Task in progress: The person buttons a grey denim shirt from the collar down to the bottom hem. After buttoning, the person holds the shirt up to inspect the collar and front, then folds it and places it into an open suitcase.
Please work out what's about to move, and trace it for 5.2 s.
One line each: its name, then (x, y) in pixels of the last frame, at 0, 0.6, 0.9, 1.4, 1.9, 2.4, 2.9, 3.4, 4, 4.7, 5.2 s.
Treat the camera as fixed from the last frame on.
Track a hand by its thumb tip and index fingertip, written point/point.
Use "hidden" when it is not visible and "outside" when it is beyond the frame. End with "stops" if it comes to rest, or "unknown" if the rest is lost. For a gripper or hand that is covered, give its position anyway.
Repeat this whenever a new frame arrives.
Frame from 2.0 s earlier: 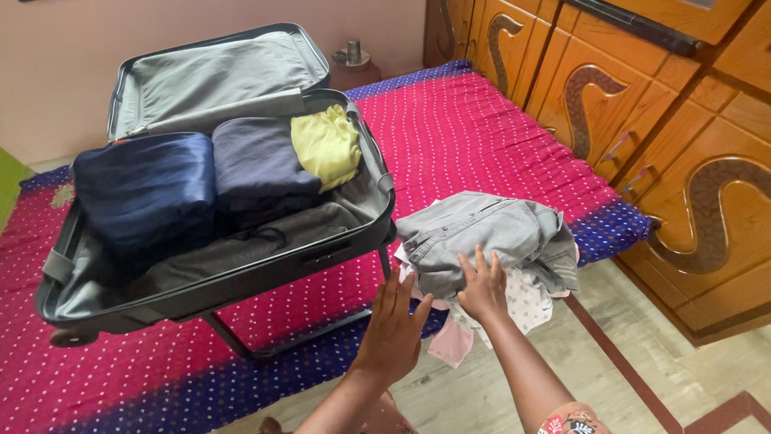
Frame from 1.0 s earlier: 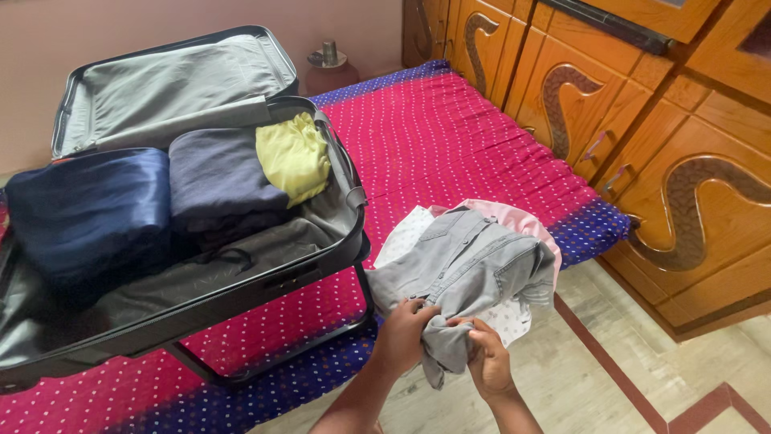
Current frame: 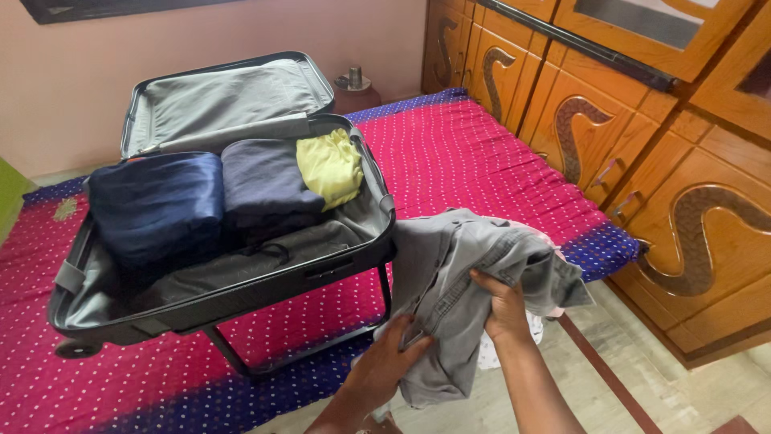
grey denim shirt: (464, 289) (457, 322) (440, 342) (406, 363) (340, 366) (224, 404) outside (163, 420) (238, 371) (245, 384) (248, 384)
left hand: (401, 359)/(434, 335) (363, 309)/(351, 286) (349, 319)/(368, 351) (284, 355)/(345, 335) (255, 390)/(255, 324) (194, 404)/(178, 362) outside (22, 325)/outside (113, 275)/(121, 252) (180, 277)/(190, 277) (186, 296)/(198, 276)
right hand: (474, 276)/(484, 251) (482, 320)/(491, 278) (479, 338)/(480, 290) (472, 359)/(465, 306) (458, 406)/(425, 354) (312, 330)/(320, 306) (173, 352)/(183, 285) (225, 273)/(248, 230) (277, 235)/(296, 215) (246, 262)/(268, 258) (264, 261)/(275, 252)

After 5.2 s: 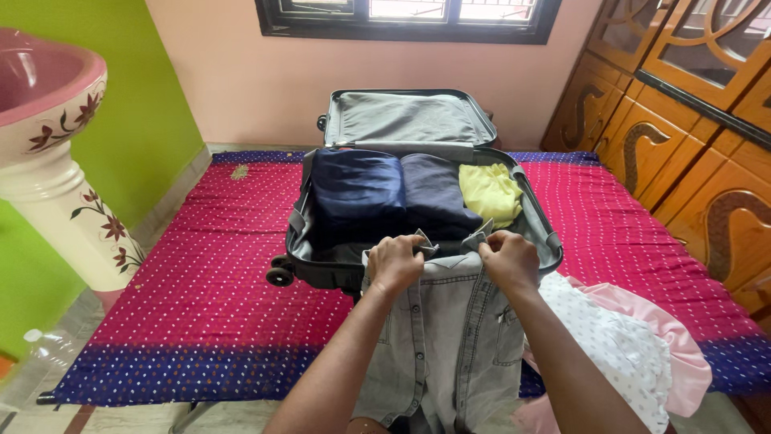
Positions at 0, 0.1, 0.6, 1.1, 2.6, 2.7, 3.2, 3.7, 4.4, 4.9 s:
left hand: (418, 253)/(424, 240) (416, 254)/(425, 242) (436, 263)/(426, 259) (438, 266)/(432, 257) (446, 242)/(441, 235) (448, 244)/(443, 237) (445, 244)/(440, 241) (441, 256)/(438, 250) (440, 249)/(433, 244) (428, 244)/(435, 236)
right hand: (481, 243)/(487, 239) (481, 237)/(486, 232) (458, 231)/(459, 223) (454, 238)/(455, 232) (458, 234)/(459, 227) (454, 237)/(456, 229) (448, 245)/(449, 237) (449, 248)/(453, 240) (448, 244)/(451, 237) (447, 243)/(450, 233)

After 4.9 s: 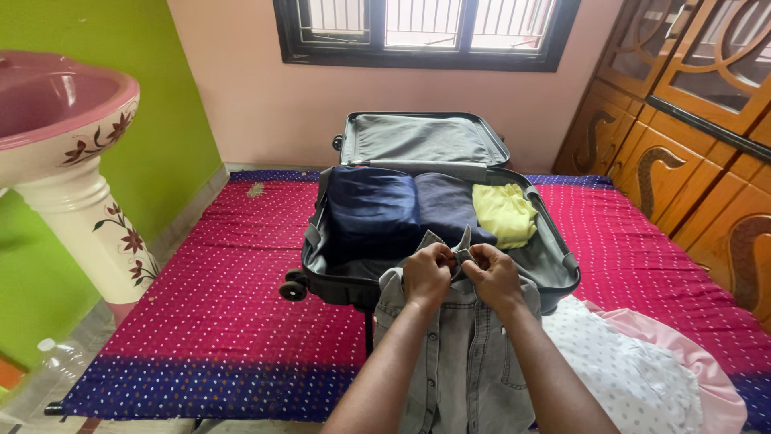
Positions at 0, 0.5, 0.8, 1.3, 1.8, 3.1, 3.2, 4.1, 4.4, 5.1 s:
left hand: (443, 263)/(450, 255) (457, 262)/(456, 252) (455, 261)/(456, 252) (456, 260)/(456, 253) (451, 261)/(458, 254) (460, 263)/(459, 252) stops

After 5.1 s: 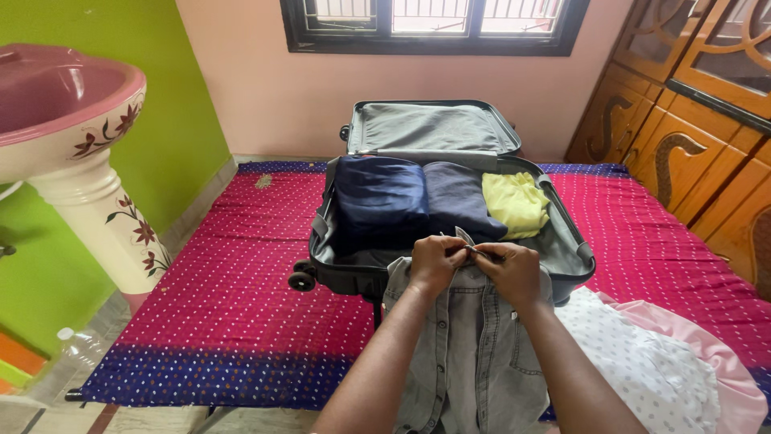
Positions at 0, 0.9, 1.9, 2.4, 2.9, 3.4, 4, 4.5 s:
grey denim shirt: (464, 347) (463, 346) (465, 347) (468, 346) (470, 350) (470, 350) (472, 349) (472, 329)
left hand: (468, 249)/(467, 240) (463, 243)/(468, 238) (463, 249)/(464, 248) (465, 251)/(460, 250) (469, 257)/(461, 255) (467, 249)/(463, 247) (471, 241)/(462, 238) (469, 225)/(467, 218)
right hand: (476, 254)/(478, 244) (472, 250)/(481, 250) (475, 249)/(475, 247) (479, 252)/(476, 247) (479, 252)/(479, 253) (477, 253)/(478, 249) (487, 277)/(489, 260) (474, 277)/(490, 273)

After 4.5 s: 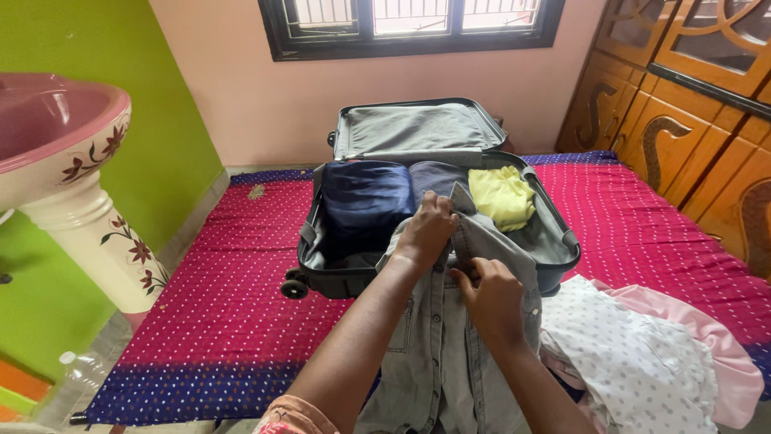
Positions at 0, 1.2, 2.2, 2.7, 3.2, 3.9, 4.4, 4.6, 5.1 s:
grey denim shirt: (455, 323) (458, 348) stops
left hand: (449, 220)/(447, 213) (440, 280)/(442, 278) (453, 282)/(458, 277) (449, 280)/(458, 274) (457, 280)/(458, 274) (456, 284)/(457, 274) (460, 279)/(456, 273) (461, 278)/(457, 273) (458, 275)/(452, 261)
right hand: (453, 271)/(469, 266) (465, 291)/(476, 283) (477, 285)/(481, 278) (470, 288)/(467, 281) (466, 288)/(466, 279) (467, 291)/(466, 286) (462, 294)/(462, 288) (463, 291)/(463, 285) (462, 285)/(465, 280)

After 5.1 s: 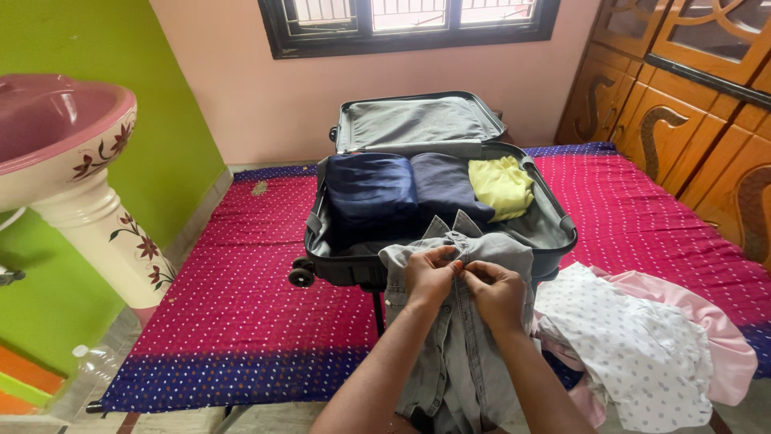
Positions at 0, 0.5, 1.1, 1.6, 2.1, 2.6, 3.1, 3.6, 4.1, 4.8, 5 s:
left hand: (460, 262)/(453, 249) (463, 267)/(456, 255) (468, 273)/(457, 255) (465, 274)/(456, 259) (456, 273)/(457, 264) (463, 305)/(466, 297) (446, 323)/(453, 312) (445, 327)/(443, 307) (450, 319)/(446, 314) (453, 315)/(451, 310) (453, 313)/(451, 310)
right hand: (463, 271)/(466, 266) (472, 270)/(469, 268) (459, 289)/(468, 289) (468, 304)/(474, 301) (472, 306)/(476, 299) (476, 309)/(478, 301) (475, 318)/(481, 308) (480, 323)/(486, 316) stops

